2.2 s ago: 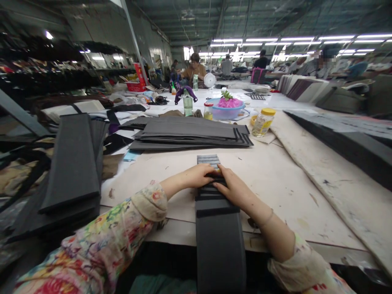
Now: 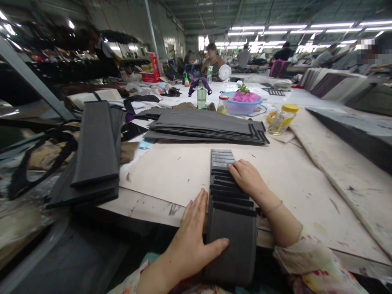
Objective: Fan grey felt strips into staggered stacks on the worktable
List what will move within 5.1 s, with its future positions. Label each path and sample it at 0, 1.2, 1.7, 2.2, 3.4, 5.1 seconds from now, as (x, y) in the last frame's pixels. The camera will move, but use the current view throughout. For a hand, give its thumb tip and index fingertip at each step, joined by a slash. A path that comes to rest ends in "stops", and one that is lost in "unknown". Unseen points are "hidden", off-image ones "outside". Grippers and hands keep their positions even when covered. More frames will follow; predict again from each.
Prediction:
bunch of grey felt strips with folded black ends: (232, 229) (159, 176) (84, 98) (176, 63) (206, 143) (206, 143)
bunch of grey felt strips with pale glued ends: (222, 159) (227, 216) (218, 231) (225, 217) (225, 206) (232, 233)
left hand: (219, 240)/(206, 194) (112, 195)/(105, 163) unknown
right hand: (228, 167)/(230, 172) (232, 181)/(217, 190) (225, 193)/(217, 196) (220, 202)/(212, 205) (236, 180)/(240, 173) (223, 288)/(214, 283)

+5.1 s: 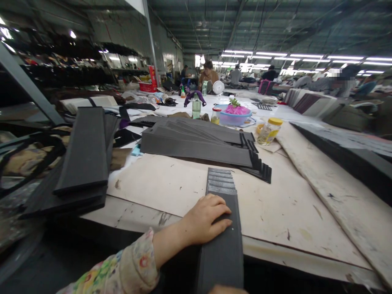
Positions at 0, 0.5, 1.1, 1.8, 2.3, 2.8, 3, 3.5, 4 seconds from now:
bunch of grey felt strips with pale glued ends: (223, 241) (224, 231) (221, 245) (218, 240) (217, 242) (217, 242) (217, 243) stops
left hand: (231, 224)/(233, 216) (231, 228)/(232, 217) (223, 241)/(231, 232) (211, 219)/(208, 190) (212, 216)/(216, 194) (214, 209)/(221, 203) (217, 209)/(226, 201) (224, 208)/(227, 208) (226, 212)/(228, 211)
right hand: outside (206, 267)/(204, 260) (255, 232)/(248, 217) (234, 218)/(234, 202) (231, 223)/(235, 197) (228, 223)/(225, 216) (227, 222)/(224, 220) (228, 222)/(224, 220) (231, 218)/(230, 211)

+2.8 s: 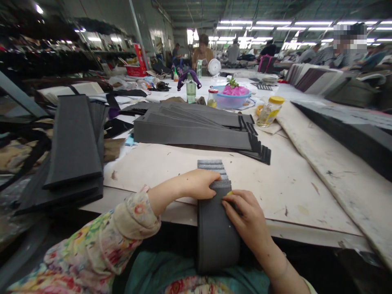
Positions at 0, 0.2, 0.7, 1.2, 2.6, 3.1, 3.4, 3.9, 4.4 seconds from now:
left hand: (212, 193)/(220, 186) (216, 192)/(224, 184) (223, 190)/(226, 191) (225, 195)/(227, 194) (196, 193)/(202, 188) (201, 178)/(204, 175) (203, 177)/(202, 178) (212, 170)/(215, 171) (217, 180)/(226, 175)
right hand: (227, 204)/(224, 198) (226, 204)/(223, 202) (227, 203)/(223, 202) (230, 200)/(229, 193) (214, 197)/(209, 188) (215, 197)/(210, 187) (215, 197)/(210, 187) (217, 197)/(211, 188) (218, 197)/(212, 191)

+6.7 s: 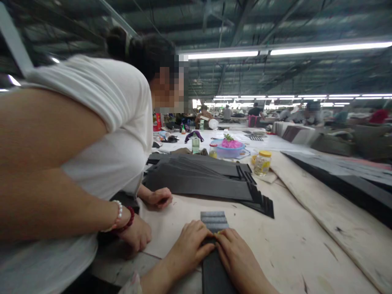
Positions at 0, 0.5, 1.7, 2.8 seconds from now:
bunch of grey felt strips with pale glued ends: (217, 271) (214, 249) outside outside
left hand: (213, 248)/(214, 241) (208, 245)/(207, 241) (207, 250)/(202, 238) (207, 251)/(207, 242)
right hand: (220, 246)/(213, 244) (216, 243)/(206, 238) (229, 247)/(230, 230) (233, 259)/(233, 242)

